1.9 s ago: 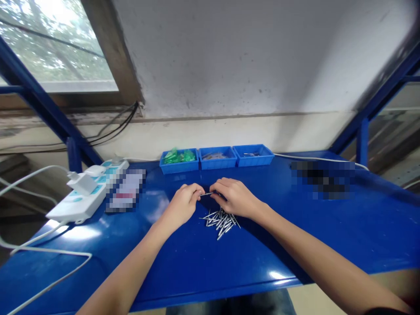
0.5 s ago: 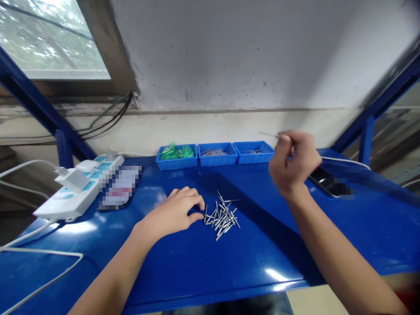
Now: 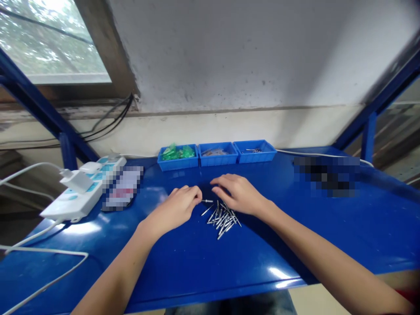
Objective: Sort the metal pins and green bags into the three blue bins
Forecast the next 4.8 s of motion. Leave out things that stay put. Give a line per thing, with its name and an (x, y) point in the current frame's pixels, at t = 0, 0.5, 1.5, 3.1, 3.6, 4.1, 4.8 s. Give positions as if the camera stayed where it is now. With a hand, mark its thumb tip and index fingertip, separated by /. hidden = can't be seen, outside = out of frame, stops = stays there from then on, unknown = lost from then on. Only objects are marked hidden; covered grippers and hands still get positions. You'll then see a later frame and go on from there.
metal pin: (207, 201) (231, 159) hidden hidden hidden hidden hidden
left hand: (197, 199)/(198, 204) (208, 204)/(204, 207) (200, 187)/(201, 195) unknown
right hand: (215, 189)/(211, 184) (242, 161)/(238, 162) (209, 194)/(213, 198) (245, 153)/(245, 152) (210, 199)/(209, 193) (211, 209)/(209, 208) (211, 192)/(211, 194)

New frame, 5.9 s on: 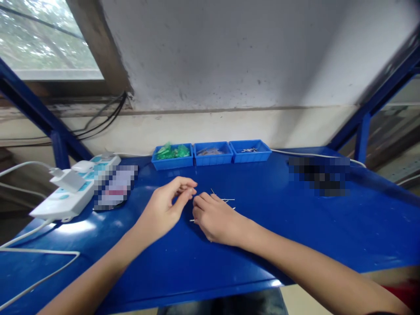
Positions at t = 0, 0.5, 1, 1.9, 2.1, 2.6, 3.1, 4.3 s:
metal pin: hidden hidden hidden (198, 191) (243, 144) hidden hidden hidden
metal pin: hidden hidden hidden hidden hidden (192, 199) (244, 137) hidden
left hand: (192, 196)/(195, 193) (196, 198)/(196, 197) (198, 200)/(201, 197) (196, 201)/(198, 203) (202, 218)/(204, 213) (188, 193)/(187, 204) (198, 198)/(198, 196) (202, 214)/(199, 215)
right hand: (197, 222)/(197, 217) (203, 193)/(202, 197) (211, 183)/(211, 184) (210, 187)/(211, 189) (243, 154)/(246, 151) (199, 204)/(199, 202) (249, 151)/(251, 145) (225, 176)/(226, 166)

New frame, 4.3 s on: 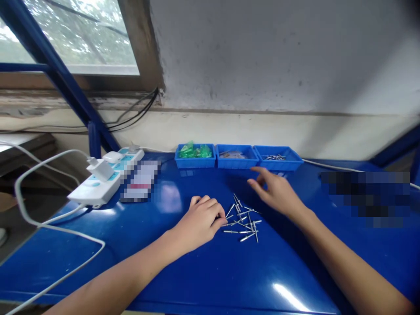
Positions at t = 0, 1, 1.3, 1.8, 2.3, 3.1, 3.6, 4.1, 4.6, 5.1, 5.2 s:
metal pin: hidden hidden (228, 215) (227, 202) (228, 190) hidden hidden hidden hidden hidden hidden
metal pin: hidden hidden hidden hidden hidden (232, 208) (224, 196) hidden hidden hidden hidden
metal pin: hidden hidden hidden hidden hidden hidden hidden (242, 226) (228, 202) hidden hidden
left hand: (226, 219)/(223, 220) (226, 220)/(228, 221) (220, 211)/(220, 216) (218, 195)/(222, 199) (224, 184)/(224, 182) (227, 205)/(229, 209) (221, 191)/(221, 205) (235, 222)/(232, 226) (223, 197)/(226, 188) (234, 222)/(232, 225) (231, 215)/(228, 219)
right hand: (253, 182)/(253, 172) (277, 157)/(283, 148) (300, 164)/(316, 162) (301, 163)/(307, 163) (239, 192)/(235, 193) (259, 164)/(258, 161) (236, 194)/(237, 200) (257, 170)/(255, 168) (235, 202)/(234, 204) (264, 176)/(265, 171) (250, 190)/(248, 186)

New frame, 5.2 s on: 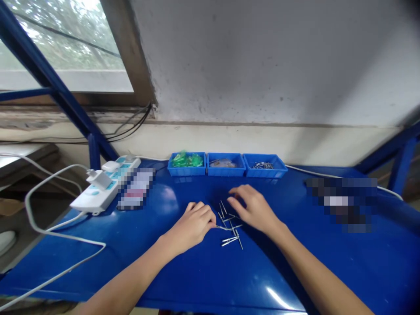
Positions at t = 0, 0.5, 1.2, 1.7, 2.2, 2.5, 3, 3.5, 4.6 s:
blue bin of metal pins: (265, 165) (265, 165) (265, 165) (255, 166) (256, 165) (255, 165) (250, 170) stops
metal pin: (222, 227) (228, 186) hidden hidden hidden hidden hidden hidden hidden
metal pin: hidden hidden hidden hidden hidden hidden (191, 208) (201, 207) hidden
left hand: (215, 222)/(213, 227) (217, 218)/(217, 209) (224, 230)/(233, 213) (181, 180)/(175, 169) (183, 173)/(176, 157) (181, 168)/(172, 156) (189, 210)/(189, 209) (198, 202)/(202, 194) (198, 203)/(199, 203)
right hand: (232, 201)/(231, 195) (237, 188)/(239, 193) (233, 172)/(240, 161) (228, 172)/(235, 162) (232, 172)/(237, 162) (234, 172)/(238, 163) (203, 211)/(202, 204) (204, 209)/(204, 208) (224, 190)/(223, 192)

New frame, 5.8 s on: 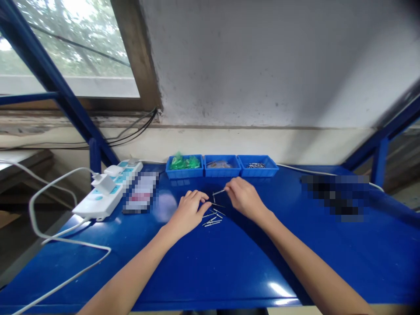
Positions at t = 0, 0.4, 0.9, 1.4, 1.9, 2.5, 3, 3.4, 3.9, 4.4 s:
metal pin: hidden (212, 208) (236, 170) hidden hidden hidden hidden hidden hidden hidden
metal pin: hidden hidden (218, 215) (211, 205) (257, 159) hidden hidden hidden hidden hidden
metal pin: hidden hidden hidden hidden (211, 219) (207, 201) hidden hidden hidden hidden
metal pin: hidden hidden hidden hidden hidden (214, 222) (216, 221) (216, 220) (216, 221) (258, 158)
left hand: (208, 203)/(208, 203) (201, 204)/(203, 210) (210, 206)/(212, 208) (206, 200)/(206, 207) (205, 219)/(205, 218) (201, 201)/(201, 206) (207, 218)/(205, 224) (209, 219)/(206, 222) (209, 217)/(208, 220) (210, 210)/(210, 211)
right hand: (230, 186)/(229, 189) (242, 181)/(242, 177) (241, 175)/(241, 178) (215, 204)/(215, 202) (256, 167)/(259, 164) (215, 200)/(214, 201) (252, 172)/(253, 173) (216, 203)/(217, 204) (218, 228)/(221, 220) (259, 165)/(261, 162)

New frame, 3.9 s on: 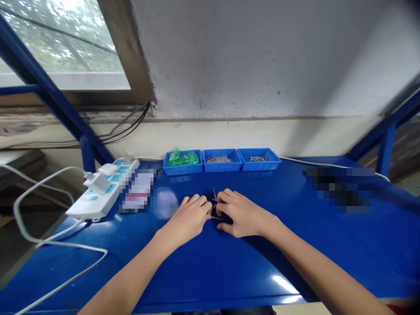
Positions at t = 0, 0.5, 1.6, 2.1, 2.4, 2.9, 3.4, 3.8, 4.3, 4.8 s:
blue bin of metal pins: (259, 159) (259, 159) (259, 159) (259, 159) (259, 159) (259, 159) (259, 159) (264, 160) (274, 172) (260, 180)
blue bin with clear bags: (222, 160) (222, 160) (222, 160) (222, 160) (222, 160) (222, 160) (222, 160) (223, 160) (219, 188) (214, 184)
metal pin: (217, 218) (259, 151) hidden hidden hidden hidden hidden hidden hidden hidden
metal pin: hidden hidden hidden (216, 199) (223, 179) hidden hidden hidden hidden hidden
metal pin: (214, 192) (214, 192) (214, 192) (214, 192) (215, 194) (217, 196) (298, 134) hidden hidden hidden
left hand: (210, 214)/(208, 217) (210, 207)/(211, 208) (209, 196)/(210, 199) (209, 199)/(209, 202) (214, 195)/(210, 196) (213, 196)/(212, 200) (217, 197)/(215, 202) (231, 176)/(228, 166) (215, 196)/(209, 185) (203, 200)/(204, 197)
right hand: (220, 225)/(222, 217) (260, 157)/(262, 154) (221, 196)/(222, 198) (228, 194)/(227, 188) (232, 181)/(233, 184) (221, 198)/(218, 196) (288, 147)/(287, 144) (245, 166)/(248, 166) (285, 176)/(282, 173) (275, 179)/(267, 171)

